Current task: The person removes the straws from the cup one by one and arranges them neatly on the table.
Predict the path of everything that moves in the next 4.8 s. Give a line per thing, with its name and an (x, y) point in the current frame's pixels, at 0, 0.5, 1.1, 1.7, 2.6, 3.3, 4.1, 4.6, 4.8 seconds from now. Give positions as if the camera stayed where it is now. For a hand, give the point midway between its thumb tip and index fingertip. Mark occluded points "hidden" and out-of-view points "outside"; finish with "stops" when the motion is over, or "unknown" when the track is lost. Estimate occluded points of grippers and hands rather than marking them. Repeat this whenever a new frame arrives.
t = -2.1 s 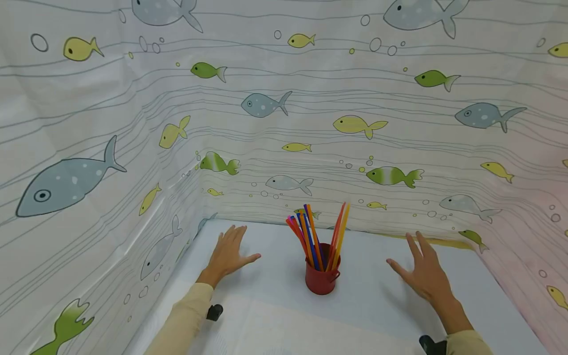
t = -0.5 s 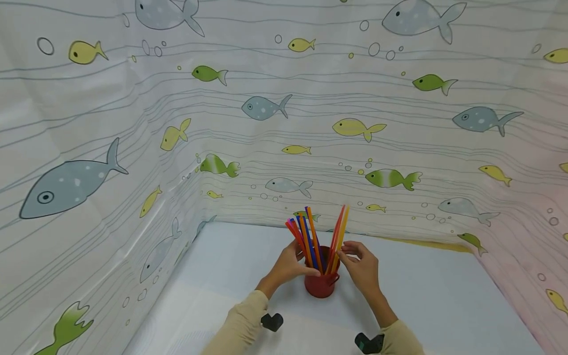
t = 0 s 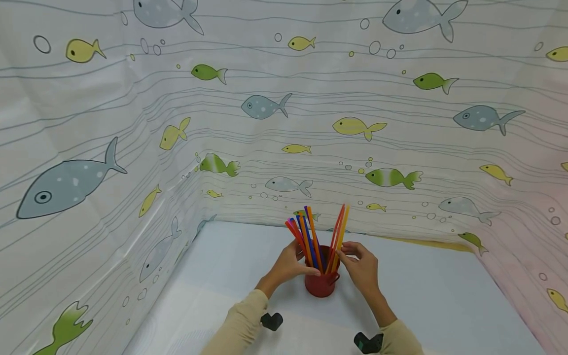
yellow straw: (338, 247) (338, 246) (342, 235) (368, 201) (364, 258) (362, 281) (361, 285) stops
right hand: (335, 249) (334, 250) (340, 236) (364, 204) (362, 253) (359, 273) stops

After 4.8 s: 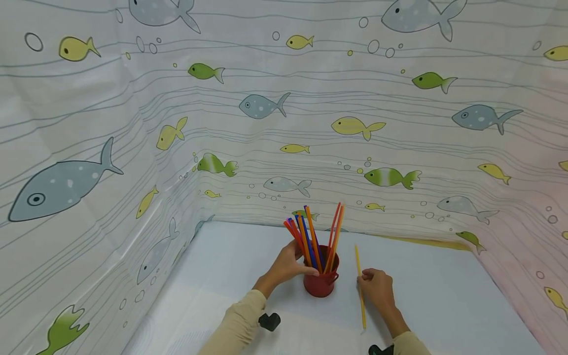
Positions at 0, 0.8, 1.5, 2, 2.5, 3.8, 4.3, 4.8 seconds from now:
right hand: (357, 277) (359, 248) (336, 238) (332, 241) (331, 241) (334, 242) stops

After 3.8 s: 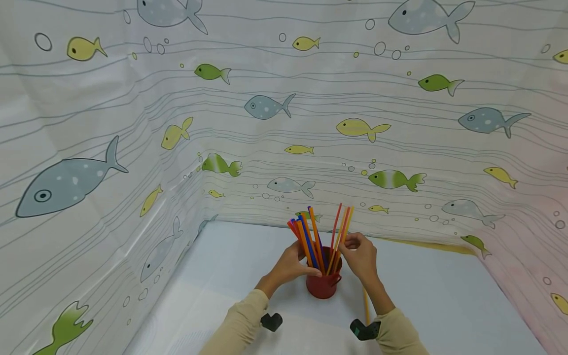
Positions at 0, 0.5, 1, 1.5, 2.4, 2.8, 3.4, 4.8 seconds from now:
yellow straw: (342, 245) (342, 244) (343, 241) (355, 218) (375, 235) (376, 257) (374, 278) (371, 287)
right hand: (338, 244) (338, 244) (339, 240) (353, 214) (372, 227) (370, 247) (369, 266) (366, 276)

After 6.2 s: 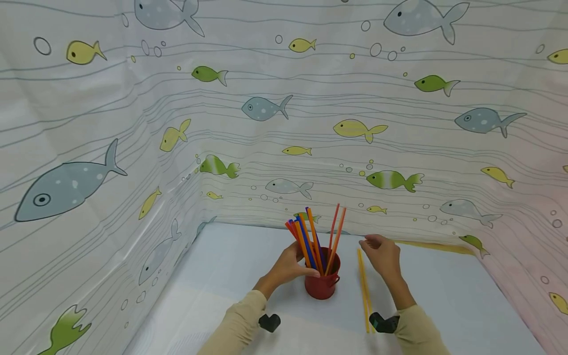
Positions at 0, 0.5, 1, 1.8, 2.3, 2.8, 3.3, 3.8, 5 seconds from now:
red straw: (336, 247) (336, 247) (335, 246) (336, 246) (340, 234) (356, 208) (371, 212) (372, 247) (374, 283)
right hand: (359, 241) (337, 237) (331, 242) (332, 243) (335, 231) (352, 203) (368, 206) (369, 235) (368, 271)

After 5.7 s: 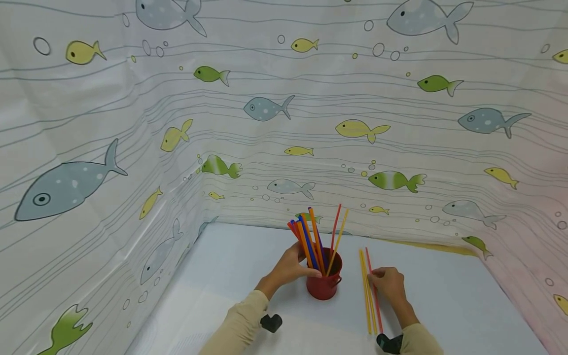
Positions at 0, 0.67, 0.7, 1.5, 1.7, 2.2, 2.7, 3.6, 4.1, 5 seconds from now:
yellow straw: (337, 246) (337, 246) (337, 246) (337, 246) (337, 246) (337, 246) (337, 246) (337, 246) (339, 240) (376, 203)
right hand: (367, 277) (366, 277) (366, 277) (366, 263) (361, 252) (340, 242) (333, 242) (333, 244) (336, 236) (375, 197)

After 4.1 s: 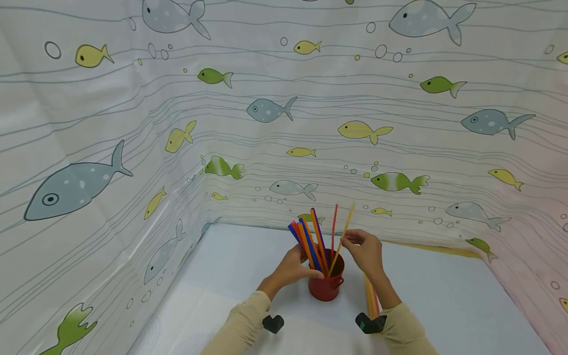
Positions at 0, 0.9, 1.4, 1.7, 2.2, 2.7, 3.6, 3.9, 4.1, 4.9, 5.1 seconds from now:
yellow straw: (342, 241) (378, 204) (379, 228) (378, 257) (381, 274) (380, 284) (380, 290) (380, 290) (380, 290) (380, 295) (380, 295)
right hand: (339, 237) (377, 199) (377, 220) (374, 241) (375, 263) (375, 273) (374, 279) (373, 279) (374, 277) (340, 239) (334, 239)

